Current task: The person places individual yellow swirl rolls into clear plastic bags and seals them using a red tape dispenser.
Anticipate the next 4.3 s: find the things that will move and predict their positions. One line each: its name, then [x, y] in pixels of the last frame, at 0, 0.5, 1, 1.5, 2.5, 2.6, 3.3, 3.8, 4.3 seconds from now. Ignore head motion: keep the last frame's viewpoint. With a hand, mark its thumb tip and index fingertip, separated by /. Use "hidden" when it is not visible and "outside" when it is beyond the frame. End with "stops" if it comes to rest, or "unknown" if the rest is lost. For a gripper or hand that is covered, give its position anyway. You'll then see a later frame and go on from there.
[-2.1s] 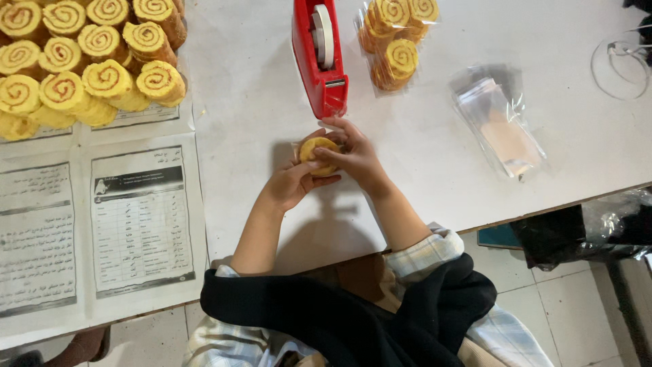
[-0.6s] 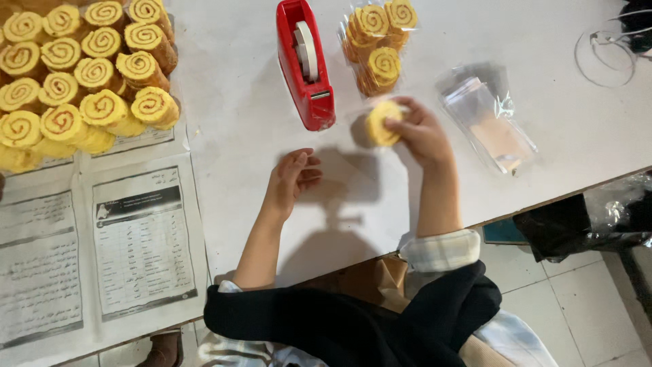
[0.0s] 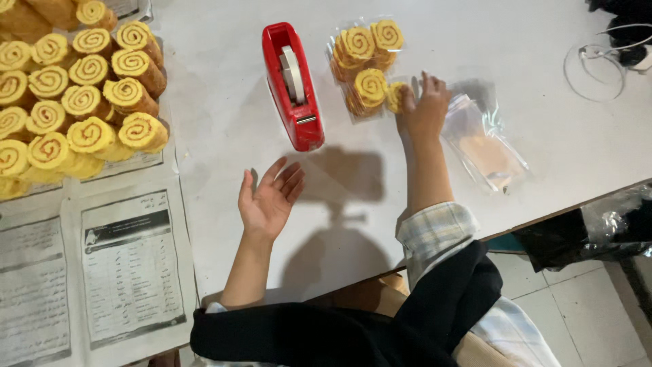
yellow swirl roll: [141, 131] [141, 131] [141, 131] [141, 131] [140, 127] [140, 127] [136, 127] [140, 127] [226, 174]
left hand: [245, 170]/[284, 159] [214, 176]/[261, 150] [208, 177]/[254, 147] [189, 174]/[233, 145] [200, 183]/[230, 152] [200, 183]/[230, 152] [189, 181]/[223, 154] [194, 179]/[226, 152] [213, 167]/[246, 146]
right hand: [403, 88]/[424, 71] [280, 201]/[272, 190] [291, 188]/[289, 185] [189, 160]/[185, 119] [128, 151]/[147, 84] [128, 151]/[148, 83] [120, 145]/[143, 85] [129, 146]/[147, 82] [226, 197]/[225, 124]

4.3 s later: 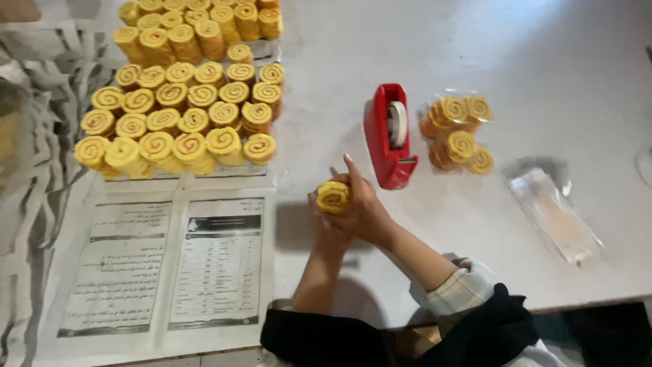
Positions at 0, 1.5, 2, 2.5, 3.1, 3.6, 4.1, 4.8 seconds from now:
yellow swirl roll: [333, 197] [382, 215] [376, 213] [383, 215] [400, 223] [399, 222] [404, 205] [416, 256]
clear plastic bag: hidden [552, 210] [430, 224] [411, 225] hidden hidden hidden [391, 237]
left hand: [311, 190]/[341, 178] [344, 199]/[383, 184] [338, 197]/[376, 180] [344, 196]/[383, 180] [356, 198]/[398, 184] [356, 197]/[396, 183] [360, 194]/[383, 185] [388, 242]/[378, 218]
right hand: [326, 217]/[348, 155] [538, 206]/[539, 204] [450, 198]/[446, 196] [412, 220]/[422, 197] [399, 247]/[399, 195] [395, 248]/[403, 196] [418, 201]/[406, 192] [418, 265]/[404, 247]

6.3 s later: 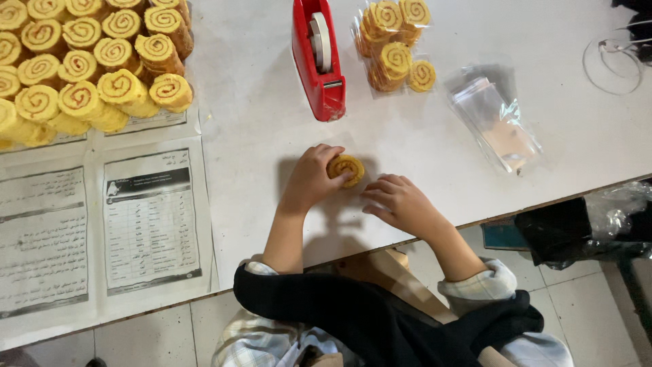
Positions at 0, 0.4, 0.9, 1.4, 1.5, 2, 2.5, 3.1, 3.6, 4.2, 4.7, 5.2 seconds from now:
yellow swirl roll: [345, 170] [346, 171] [343, 168] [342, 164] [341, 164] [338, 162] [336, 161] [342, 153] [336, 144] stops
clear plastic bag: [344, 163] [344, 162] [343, 161] [340, 156] [339, 156] [336, 154] [335, 153] [341, 150] [336, 142] stops
left hand: [351, 176]/[344, 150] [349, 169]/[340, 146] [348, 187]/[337, 164] [333, 170]/[330, 165] [331, 169]/[330, 165] [329, 165]/[325, 159] [331, 168]/[323, 149] [340, 156]/[304, 121] [334, 134]/[338, 129] [330, 136]/[335, 136] [293, 120]/[337, 132] [330, 136]/[332, 130]
right hand: [364, 210]/[362, 196] [364, 198]/[360, 186] [358, 172]/[350, 157] [350, 171]/[362, 144] [346, 173]/[362, 150] [337, 171]/[353, 145] [334, 168]/[349, 143] [347, 158]/[347, 135] [344, 143]/[346, 120] [346, 146]/[341, 140] [356, 152]/[342, 139] [350, 144]/[342, 132]

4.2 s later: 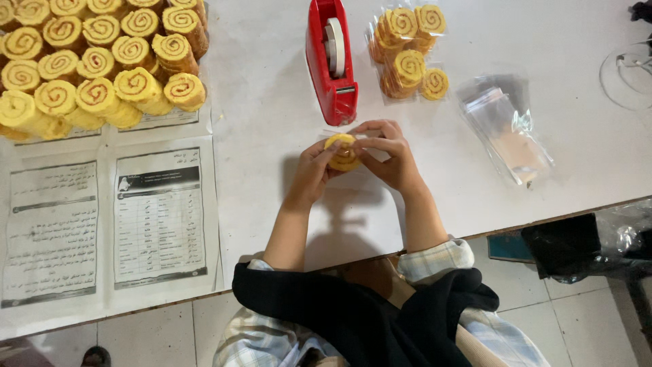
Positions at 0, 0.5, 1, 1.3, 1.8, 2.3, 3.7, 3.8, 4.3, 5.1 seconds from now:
yellow swirl roll: [341, 152] [343, 150] [343, 148] [336, 142] [323, 135] [320, 133] [295, 126] [294, 126] [292, 127] [326, 132]
clear plastic bag: [341, 149] [343, 148] [344, 147] [338, 142] [324, 135] [321, 133] [295, 125] [294, 125] [293, 127] [326, 132]
left hand: [340, 140]/[345, 140] [304, 123]/[347, 137] [341, 140]/[342, 134] [331, 135]/[331, 129] [317, 132]/[322, 124] [314, 127]/[312, 120] [285, 122]/[283, 117] [283, 123]/[282, 118] [281, 123]/[281, 119] [317, 127]/[316, 122]
right hand: [356, 151]/[352, 145] [365, 157]/[352, 144] [360, 149]/[352, 137] [366, 121]/[372, 104] [349, 79]/[355, 92] [352, 92]/[355, 96] [345, 102]/[343, 109] [345, 104]/[343, 109] [344, 102]/[342, 111] [361, 128]/[358, 132]

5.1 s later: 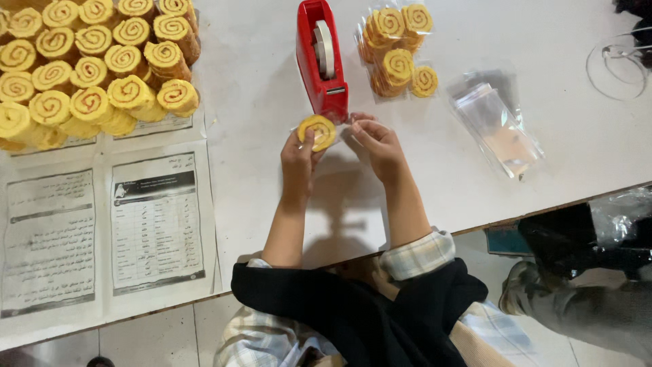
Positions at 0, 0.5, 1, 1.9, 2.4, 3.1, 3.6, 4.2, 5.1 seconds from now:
yellow swirl roll: [317, 133] [321, 134] [322, 134] [322, 133] [331, 137] [338, 141] [343, 147] [436, 73] [432, 74]
clear plastic bag: [317, 133] [321, 134] [322, 134] [322, 133] [331, 136] [340, 139] [343, 147] [436, 73] [432, 74]
left hand: [308, 128]/[307, 123] [314, 130]/[313, 121] [316, 130]/[316, 120] [320, 131]/[319, 121] [324, 133]/[329, 127] [332, 134]/[334, 126] [328, 133]/[331, 135] [323, 132]/[330, 136] [310, 127]/[324, 129]
right hand: [351, 127]/[349, 131] [325, 142]/[328, 137] [325, 143]/[329, 139] [328, 140]/[331, 136] [325, 143]/[363, 105] [343, 136]/[353, 117] [342, 145]/[343, 133] [442, 66]/[451, 66] [450, 86]/[500, 67]

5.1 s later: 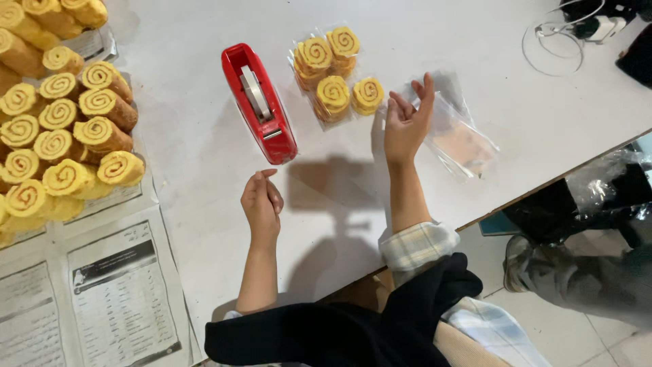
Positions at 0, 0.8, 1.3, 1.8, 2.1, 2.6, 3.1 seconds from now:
left hand: [258, 173]/[273, 172] [219, 185]/[258, 154] [237, 182]/[278, 156] [242, 184]/[287, 160] [245, 182]/[291, 161] [253, 180]/[299, 160] [273, 174]/[280, 167]
right hand: [391, 101]/[433, 77] [287, 209]/[304, 141] [280, 242]/[263, 189] [286, 231]/[284, 164] [297, 208]/[314, 144] [287, 236]/[286, 186] [336, 177]/[331, 153]

